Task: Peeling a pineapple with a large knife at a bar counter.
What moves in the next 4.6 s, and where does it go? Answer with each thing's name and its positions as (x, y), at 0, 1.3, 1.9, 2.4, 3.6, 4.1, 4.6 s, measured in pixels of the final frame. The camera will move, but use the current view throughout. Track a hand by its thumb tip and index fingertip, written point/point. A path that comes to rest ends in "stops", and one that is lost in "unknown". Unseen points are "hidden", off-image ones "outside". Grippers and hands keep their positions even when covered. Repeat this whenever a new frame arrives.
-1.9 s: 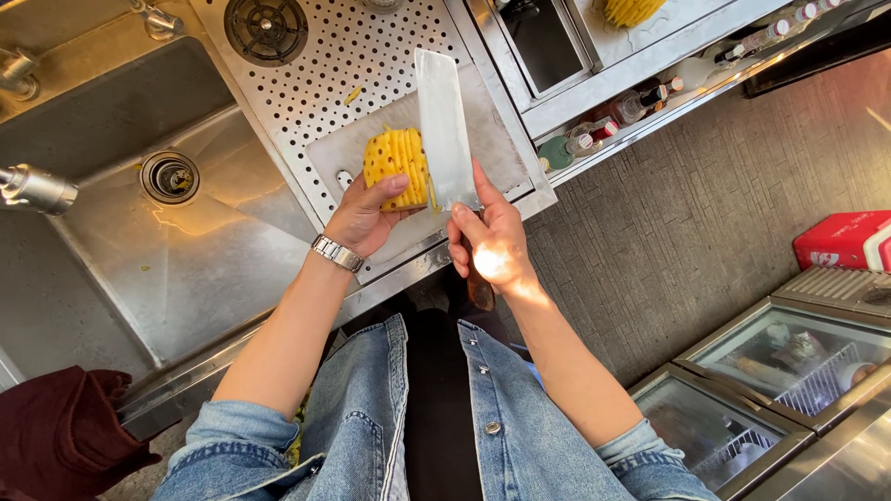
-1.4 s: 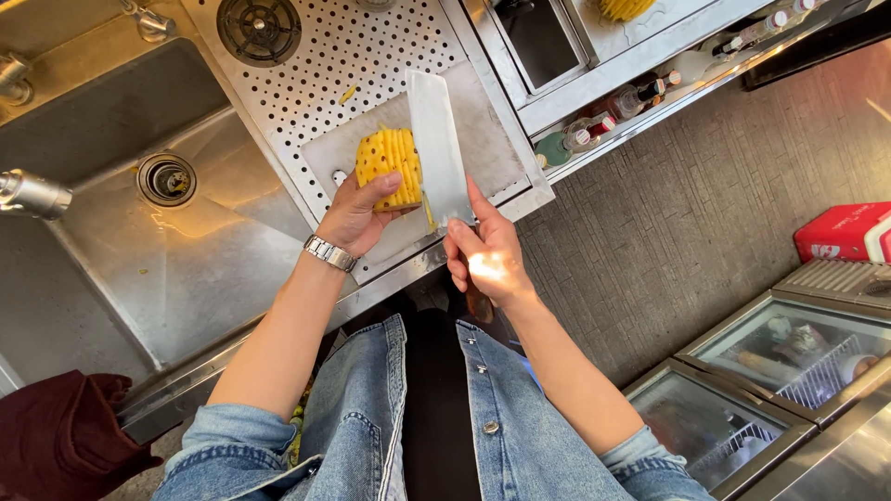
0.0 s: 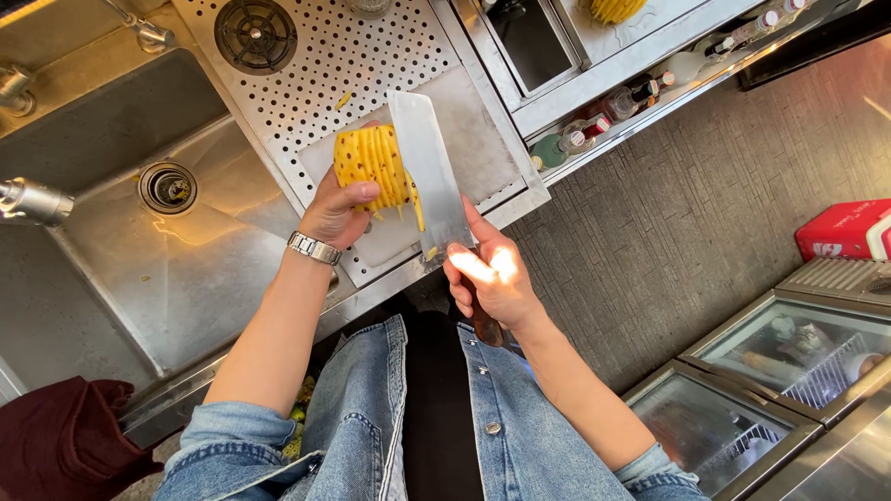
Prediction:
peeled pineapple with dark eyes: (372, 167) (390, 187) (380, 180) (343, 162) (367, 162) (373, 157) (354, 147)
cleaver with wooden handle: (433, 188) (441, 173) (446, 142) (418, 138) (414, 171) (435, 153) (404, 169)
left hand: (372, 189)/(377, 131) (396, 207)/(399, 155) (379, 198)/(385, 160) (333, 164)/(350, 142) (363, 163)/(375, 139) (353, 156)/(375, 135) (341, 135)/(351, 122)
right hand: (452, 254)/(457, 195) (453, 231)/(462, 180) (453, 206)/(469, 150) (434, 211)/(443, 156) (437, 242)/(440, 184) (448, 226)/(461, 174) (429, 240)/(437, 193)

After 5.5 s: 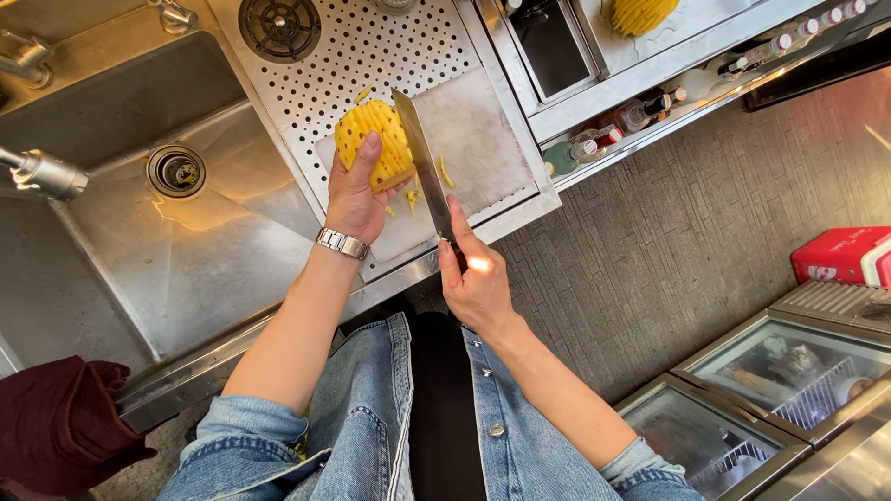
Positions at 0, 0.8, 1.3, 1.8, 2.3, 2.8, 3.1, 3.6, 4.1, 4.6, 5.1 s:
peeled pineapple with dark eyes: (374, 145) (382, 146) (389, 153) (387, 158) (374, 127) (378, 128) (378, 131) (386, 132) (407, 155) (392, 143) (391, 145)
cleaver with wooden handle: (426, 174) (426, 155) (429, 146) (429, 151) (433, 203) (443, 185) (438, 186) (449, 190) (453, 143) (454, 164) (448, 174)
left hand: (371, 139)/(370, 123) (389, 151)/(372, 121) (400, 159)/(379, 118) (400, 164)/(384, 120) (372, 123)/(372, 105) (352, 123)/(382, 105) (360, 123)/(388, 107) (367, 128)/(391, 111) (398, 153)/(413, 132) (379, 147)/(391, 116) (386, 150)/(389, 116)
right hand: (441, 245)/(454, 197) (442, 229)/(455, 181) (443, 223)/(456, 170) (445, 224)/(457, 166) (451, 270)/(462, 217) (462, 266)/(487, 206) (452, 265)/(476, 204) (459, 266)/(480, 210) (456, 225)/(486, 163) (464, 250)/(486, 182) (460, 251)/(479, 191)

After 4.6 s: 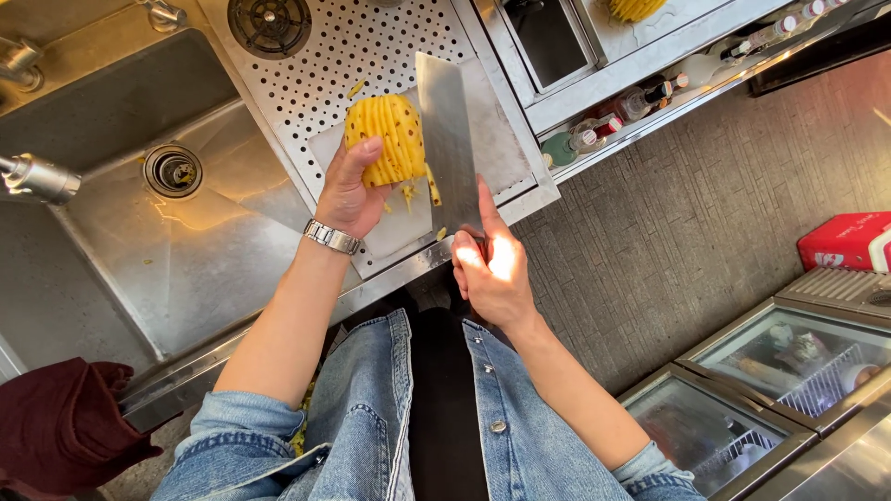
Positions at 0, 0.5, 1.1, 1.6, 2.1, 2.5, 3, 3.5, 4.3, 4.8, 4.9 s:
peeled pineapple with dark eyes: (386, 139) (385, 140) (397, 160) (397, 164) (386, 160) (385, 159) (403, 177) (389, 186) (361, 179) (341, 164) (344, 164)
cleaver with wooden handle: (450, 159) (444, 169) (445, 130) (453, 140) (441, 166) (444, 178) (453, 145) (447, 157) (431, 189) (402, 190) (404, 190)
left hand: (373, 143)/(384, 111) (380, 146)/(382, 111) (399, 165)/(395, 125) (399, 170)/(391, 132) (388, 172)/(381, 114) (389, 171)/(380, 113) (415, 194)/(403, 133) (388, 196)/(388, 156) (355, 188)/(369, 157) (354, 172)/(340, 143) (356, 172)/(334, 142)
right hand: (461, 246)/(482, 176) (457, 247)/(475, 185) (451, 209)/(478, 146) (456, 214)/(485, 155) (459, 246)/(474, 178) (460, 252)/(476, 189) (459, 215)/(481, 157) (463, 218)/(472, 167) (455, 262)/(456, 219) (441, 257)/(436, 215) (441, 254)/(434, 213)

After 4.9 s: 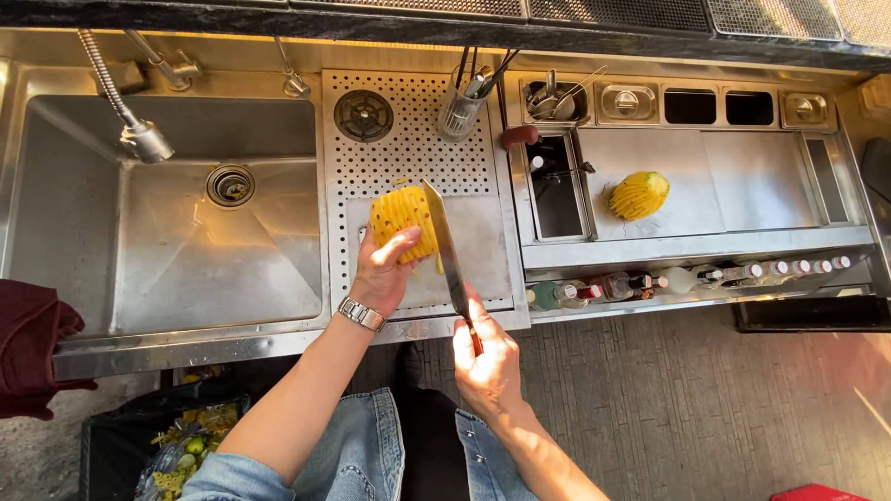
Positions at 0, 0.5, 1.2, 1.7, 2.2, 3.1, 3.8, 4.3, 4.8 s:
peeled pineapple with dark eyes: (404, 224) (408, 223) (418, 225) (405, 214) (388, 182) (407, 199) (410, 206) (403, 205) (420, 230)
cleaver with wooden handle: (448, 259) (448, 234) (451, 214) (445, 232) (469, 261) (457, 225) (462, 214) (454, 228) (466, 197)
left hand: (413, 233)/(401, 206) (424, 236)/(410, 201) (437, 242)/(412, 194) (423, 227)/(400, 185) (370, 184)/(390, 163) (404, 205)/(419, 180) (408, 216)/(411, 189) (407, 214)/(407, 184) (429, 238)/(427, 204)
right hand: (460, 322)/(467, 285) (459, 300)/(468, 260) (461, 281)/(472, 240) (461, 295)/(467, 254) (480, 337)/(499, 284) (462, 299)/(483, 247) (469, 285)/(486, 232) (462, 300)/(474, 243) (467, 264)/(487, 214)

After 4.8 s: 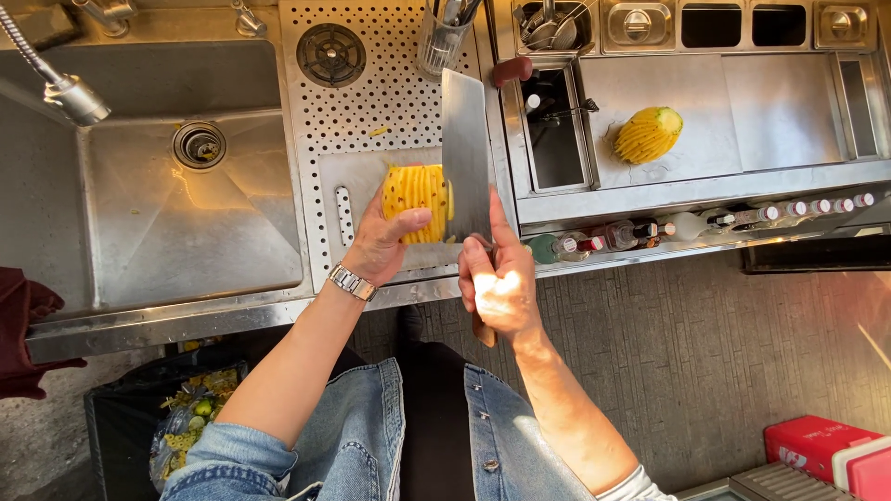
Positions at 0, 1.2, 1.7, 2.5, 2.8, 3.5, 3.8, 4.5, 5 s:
peeled pineapple with dark eyes: (415, 203) (406, 200) (390, 187) (392, 188) (395, 195) (410, 219) (414, 223) (376, 198) (366, 185)
cleaver with wooden handle: (466, 167) (463, 192) (448, 222) (450, 223) (451, 218) (457, 186) (461, 178) (423, 169) (437, 191)
left hand: (425, 214)/(422, 173) (409, 209)/(406, 177) (392, 200)/(392, 154) (392, 201)/(392, 156) (397, 208)/(399, 160) (418, 235)/(418, 182) (420, 238)/(421, 187) (382, 196)/(378, 182) (358, 192)/(374, 170)
right hand: (467, 243)/(490, 186) (469, 258)/(487, 204) (462, 286)/(472, 231) (463, 290)/(473, 234) (462, 280)/(473, 227) (468, 244)/(479, 202) (472, 231)/(471, 234) (439, 235)/(445, 187) (456, 266)/(460, 227)

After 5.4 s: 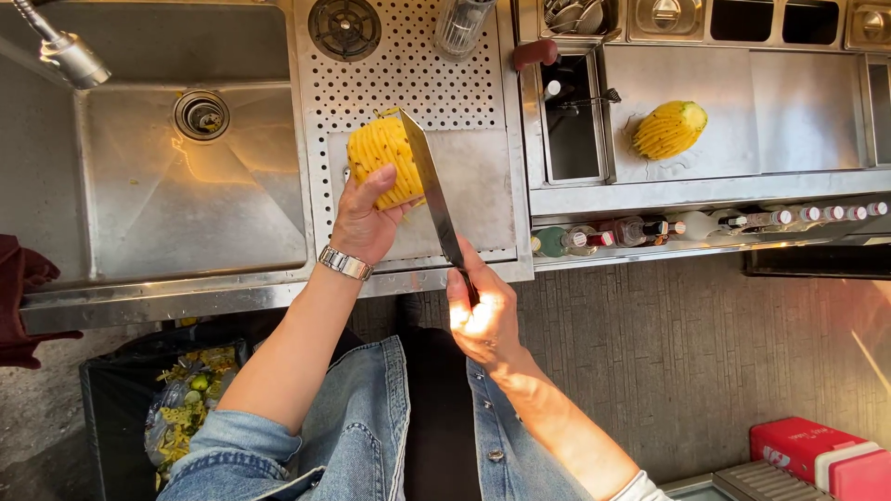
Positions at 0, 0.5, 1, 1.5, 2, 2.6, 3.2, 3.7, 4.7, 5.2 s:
peeled pineapple with dark eyes: (384, 161) (395, 171) (392, 171) (405, 180) (398, 169) (380, 125) (401, 142) (399, 143) (412, 161) (413, 170)
cleaver with wooden handle: (433, 198) (437, 184) (436, 172) (445, 160) (441, 183) (449, 244) (455, 195) (453, 198) (461, 157) (459, 164)
left hand: (386, 172)/(393, 144) (405, 185)/(398, 152) (409, 188)/(388, 134) (423, 203)/(404, 143) (415, 188)/(395, 131) (379, 134)/(383, 103) (384, 141)/(412, 121) (388, 143)/(413, 125) (405, 161)/(423, 145) (410, 169)/(419, 149)
right hand: (452, 272)/(458, 236) (450, 258)/(461, 224) (452, 253)/(461, 216) (456, 242)/(462, 202) (457, 256)/(463, 219) (469, 313)/(474, 275) (462, 279)/(482, 224) (461, 280)/(480, 226) (459, 241)/(482, 190) (458, 240)/(480, 187)

